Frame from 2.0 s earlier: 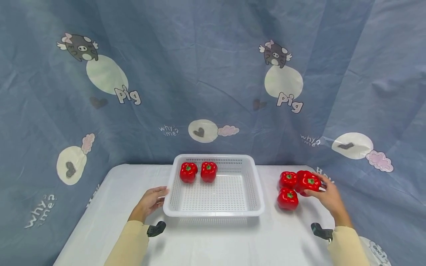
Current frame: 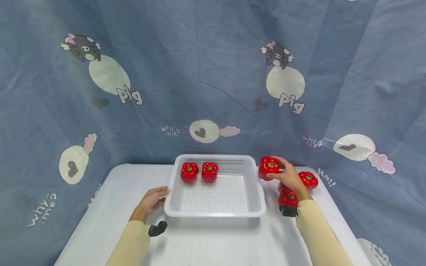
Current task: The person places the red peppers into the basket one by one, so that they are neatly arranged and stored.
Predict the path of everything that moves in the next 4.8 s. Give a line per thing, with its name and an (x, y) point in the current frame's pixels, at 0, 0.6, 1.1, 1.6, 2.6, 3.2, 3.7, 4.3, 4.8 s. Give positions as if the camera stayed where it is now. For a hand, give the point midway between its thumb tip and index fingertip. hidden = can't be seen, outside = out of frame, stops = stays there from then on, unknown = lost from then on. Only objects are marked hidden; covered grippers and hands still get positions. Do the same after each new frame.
red bell pepper: (269, 168) (255, 165) (248, 167) (240, 169) (233, 172) stops
right hand: (263, 165) (249, 162) (242, 164) (235, 166) (227, 169) (225, 169) (228, 167) (236, 167) (243, 171)

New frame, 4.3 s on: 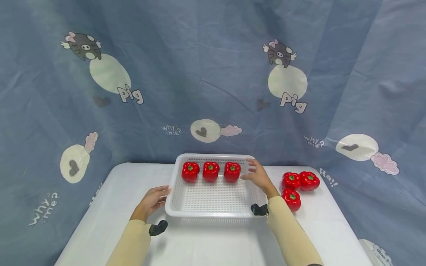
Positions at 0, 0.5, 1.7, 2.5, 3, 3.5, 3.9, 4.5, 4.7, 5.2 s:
red bell pepper: (291, 200) (291, 200) (291, 200) (290, 199) (290, 199) (289, 200) (290, 199) (288, 199) (287, 198) (285, 191)
right hand: (237, 167) (244, 171) (272, 179) (283, 190) (283, 195) (283, 197) (284, 197) (283, 197) (283, 195) (281, 188)

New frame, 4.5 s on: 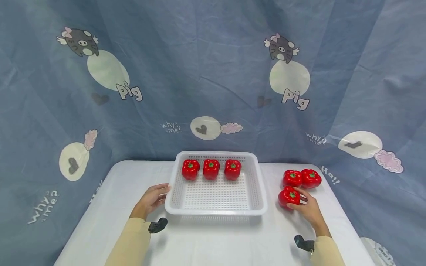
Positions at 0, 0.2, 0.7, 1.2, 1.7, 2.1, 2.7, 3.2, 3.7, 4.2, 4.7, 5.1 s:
red bell pepper: (289, 198) (288, 196) (286, 190) (281, 183) (270, 177) (262, 173) (246, 171) (235, 171) (229, 173) (223, 174) (212, 176) (204, 179)
right hand: (284, 195) (284, 193) (281, 186) (276, 179) (265, 173) (257, 169) (240, 167) (230, 168) (222, 170) (216, 170) (206, 173) (198, 176)

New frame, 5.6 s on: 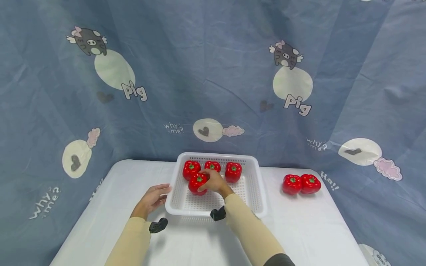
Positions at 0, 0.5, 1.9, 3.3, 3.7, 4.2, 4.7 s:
red bell pepper: (198, 184) (194, 188) (190, 191) stops
right hand: (192, 180) (188, 184) (186, 187) (221, 178) (233, 177) (249, 176) (266, 175)

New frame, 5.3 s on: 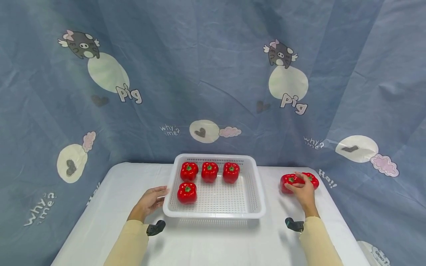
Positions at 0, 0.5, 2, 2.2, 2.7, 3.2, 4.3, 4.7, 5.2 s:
red bell pepper: (289, 184) (289, 183) (283, 183) (274, 184) (264, 182) (264, 182) (264, 178) (263, 178) (267, 179)
right hand: (284, 177) (284, 178) (280, 181) (279, 183) (262, 182) stops

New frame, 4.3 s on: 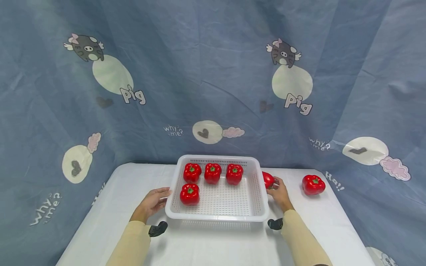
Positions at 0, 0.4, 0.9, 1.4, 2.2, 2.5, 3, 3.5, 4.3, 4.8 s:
red bell pepper: (267, 180) (267, 180) (270, 181) (274, 183) (282, 179) (283, 178) (280, 177) (270, 176) (243, 180) (230, 182)
right hand: (263, 183) (262, 182) (265, 181) (270, 180) (280, 175) (281, 173) (277, 173) (266, 172) (238, 176) (226, 177)

